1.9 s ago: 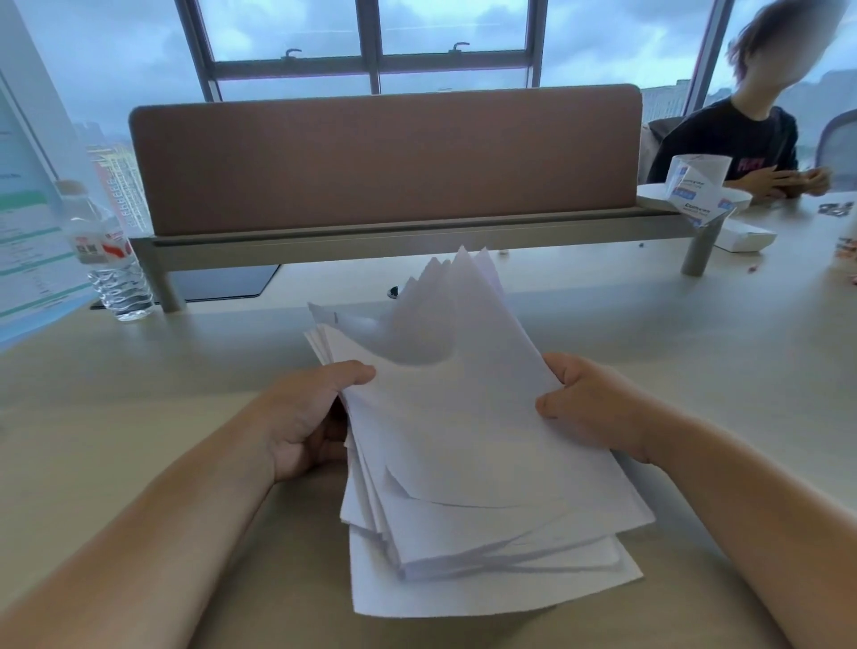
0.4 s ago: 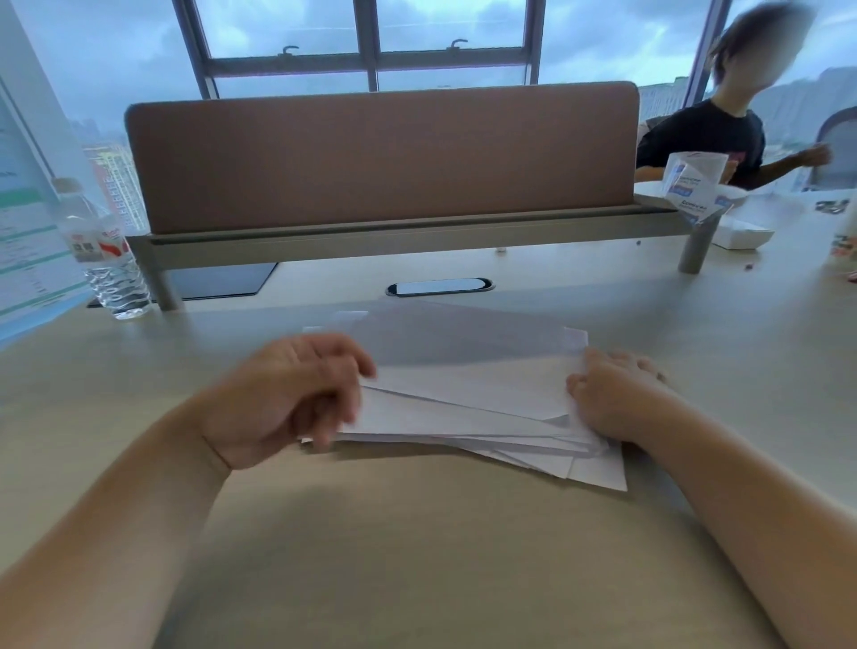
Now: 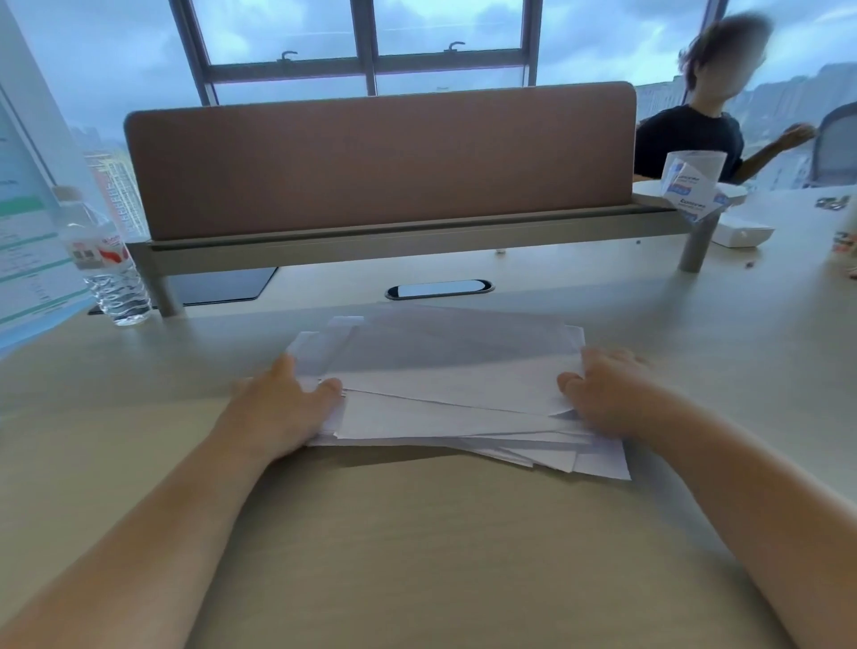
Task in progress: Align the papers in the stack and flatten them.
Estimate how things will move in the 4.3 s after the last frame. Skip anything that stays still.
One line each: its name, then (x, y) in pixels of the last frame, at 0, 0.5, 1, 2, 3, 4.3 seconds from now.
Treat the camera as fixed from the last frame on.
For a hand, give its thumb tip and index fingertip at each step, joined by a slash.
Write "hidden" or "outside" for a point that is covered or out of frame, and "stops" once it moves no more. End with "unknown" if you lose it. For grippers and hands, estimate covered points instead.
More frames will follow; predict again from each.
left hand: (335, 381)/(299, 364) (331, 369)/(318, 377) (328, 357)/(334, 357) (316, 326)/(364, 322) (367, 394)/(359, 374) (364, 392)/(376, 392)
right hand: (571, 374)/(588, 367) (559, 374)/(592, 351) (569, 382)/(581, 344) (570, 383)/(572, 339) (558, 373)/(550, 339) (555, 374)/(551, 340)

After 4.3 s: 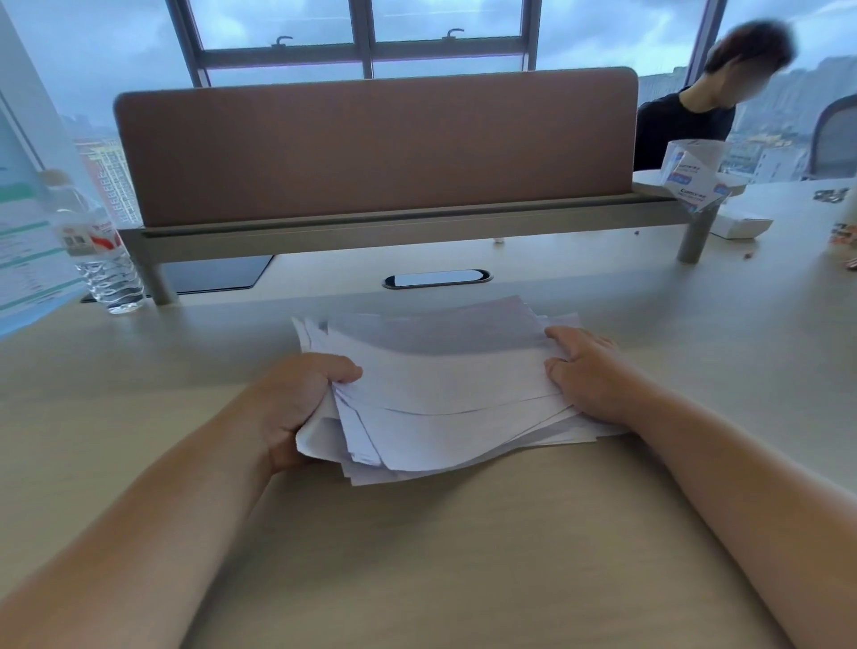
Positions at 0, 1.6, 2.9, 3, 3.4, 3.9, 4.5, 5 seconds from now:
stack of white paper sheets: (446, 388) (452, 280) (443, 289) (446, 288) (460, 280) (464, 281) (453, 294) (448, 305)
left hand: (360, 379)/(373, 380) (326, 322)/(310, 310) (327, 313)/(339, 297) (309, 295)/(325, 290) (267, 285)/(318, 304) (345, 310)/(333, 291) (306, 288)/(292, 267) (337, 305)/(311, 262)
right hand: (552, 362)/(548, 329) (586, 285)/(603, 261) (553, 317)/(566, 275) (557, 308)/(578, 269) (580, 294)/(595, 275) (579, 298)/(592, 269) (587, 283)/(621, 250) (553, 298)/(600, 247)

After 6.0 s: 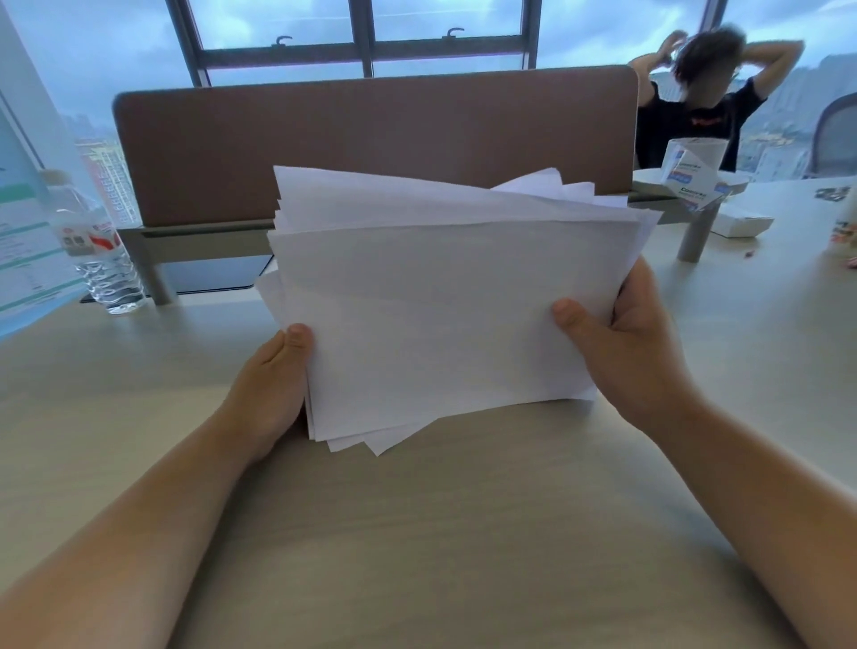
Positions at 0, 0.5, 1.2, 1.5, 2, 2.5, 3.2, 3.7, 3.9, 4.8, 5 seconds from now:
stack of white paper sheets: (451, 305) (452, 249) (450, 289) (456, 288) (452, 296) (450, 299) (450, 299) (453, 310) (452, 307) (444, 293) (444, 291)
left hand: (296, 321)/(330, 337) (325, 299)/(332, 286) (364, 335)/(358, 308) (364, 330)/(368, 316) (353, 328)/(344, 294) (312, 301)/(312, 282) (331, 305)/(314, 278) (330, 306)/(295, 264) (327, 302)/(285, 250) (327, 315)/(308, 280) (322, 311)/(315, 282)
right hand: (559, 305)/(584, 254) (587, 284)/(594, 254) (569, 299)/(584, 261) (571, 298)/(571, 264) (573, 299)/(624, 208) (580, 299)/(593, 266) (572, 293)/(590, 248) (582, 288)/(606, 226) (582, 291)/(629, 223) (570, 311)/(587, 252) (567, 305)/(572, 269)

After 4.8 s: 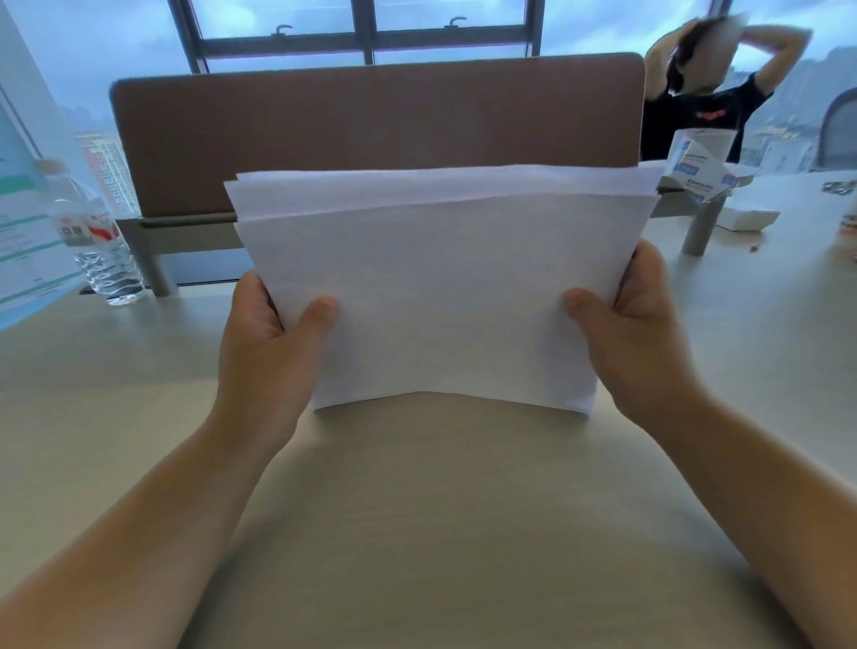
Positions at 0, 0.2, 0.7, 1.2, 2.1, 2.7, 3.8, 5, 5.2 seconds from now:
stack of white paper sheets: (447, 284) (446, 281) (457, 268) (448, 282) (457, 283) (453, 282) (458, 290) (462, 298) (465, 291)
left hand: (328, 305)/(309, 270) (323, 301)/(315, 271) (327, 286)/(309, 248) (343, 306)/(319, 274) (309, 292)/(320, 274) (306, 285)/(313, 268) (320, 292)/(323, 275) (316, 285)/(310, 262) (317, 275)/(319, 251)
right hand: (575, 302)/(593, 241) (572, 296)/(577, 259) (598, 271)/(605, 215) (580, 284)/(590, 261) (604, 275)/(592, 264) (603, 273)/(594, 266) (609, 274)/(596, 267) (611, 268)/(622, 223) (604, 270)/(621, 212)

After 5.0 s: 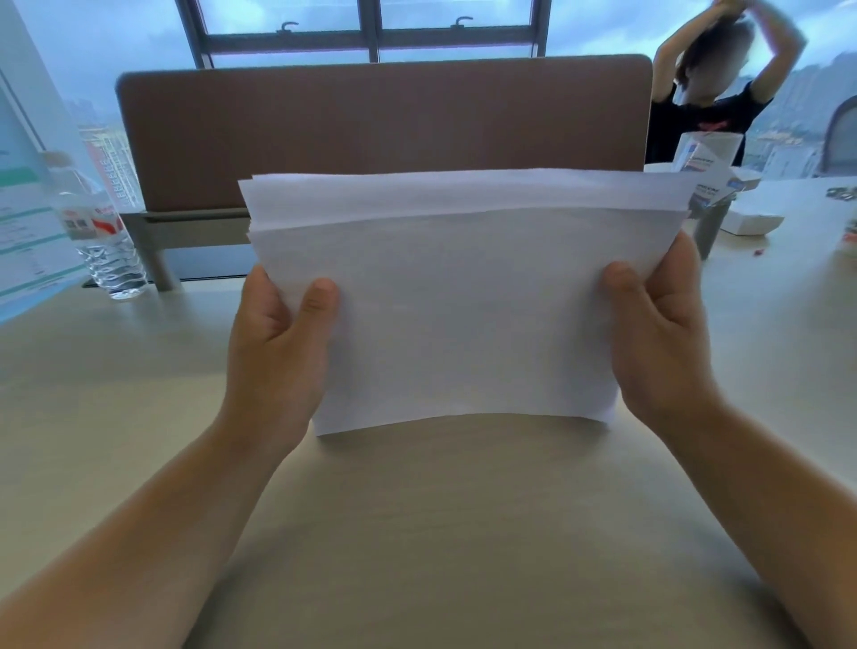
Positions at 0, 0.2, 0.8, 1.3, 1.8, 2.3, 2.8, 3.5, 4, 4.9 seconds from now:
stack of white paper sheets: (467, 297) (471, 291) (462, 286) (462, 296) (464, 295) (469, 286) (403, 277) (497, 278) (478, 255) (486, 249)
left hand: (322, 282)/(316, 259) (323, 272)/(326, 248) (305, 265)/(322, 264) (354, 298)/(334, 271) (331, 277)/(309, 254) (343, 288)/(326, 246) (287, 277)/(294, 265) (357, 310)/(385, 312) (366, 301)/(360, 276) (417, 330)/(419, 294)
right hand: (618, 270)/(629, 224) (611, 272)/(629, 214) (614, 265)/(609, 253) (601, 286)/(600, 265) (616, 267)/(626, 239) (604, 267)/(615, 246) (563, 301)/(572, 289) (582, 300)/(574, 264) (593, 273)/(597, 234) (549, 308)/(556, 241)

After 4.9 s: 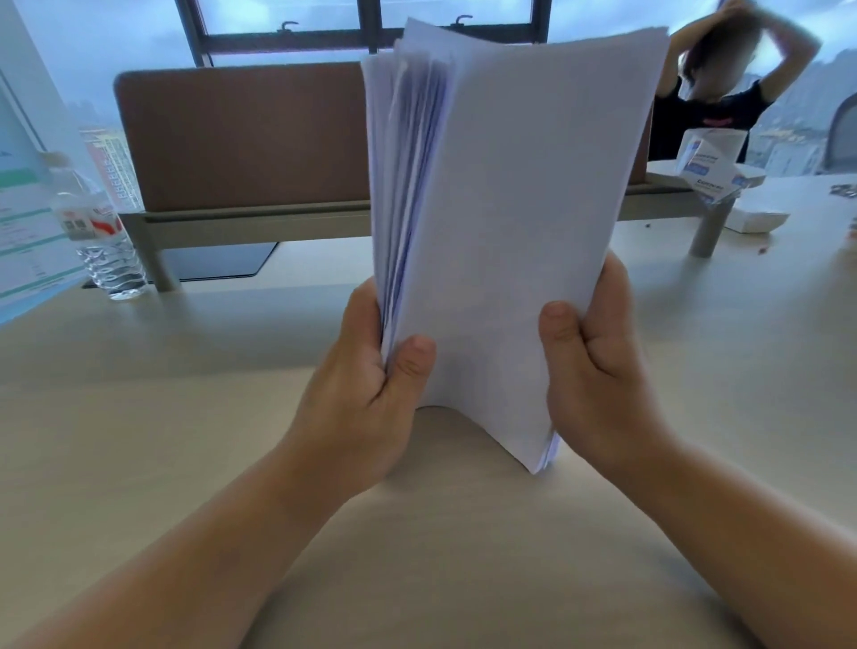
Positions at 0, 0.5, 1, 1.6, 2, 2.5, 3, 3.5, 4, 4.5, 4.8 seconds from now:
stack of white paper sheets: (489, 248) (475, 244) (467, 246) (470, 247) (469, 246) (458, 248) (424, 275) (445, 299) (452, 323) (457, 298) (451, 284)
left hand: (418, 330)/(420, 294) (396, 302)/(383, 273) (388, 310)/(357, 270) (424, 333)/(331, 224) (383, 315)/(372, 298) (374, 302)/(360, 274) (329, 290)/(348, 287) (356, 310)/(367, 286) (334, 313)/(344, 311) (355, 309)/(346, 285) (370, 313)/(360, 287)
right hand: (553, 307)/(560, 239) (604, 274)/(613, 216) (543, 308)/(601, 206) (516, 329)/(599, 218) (560, 306)/(563, 252) (540, 313)/(611, 202) (535, 311)/(536, 279) (545, 331)/(539, 299) (576, 305)/(562, 285) (584, 289)/(589, 267) (545, 302)/(552, 278)

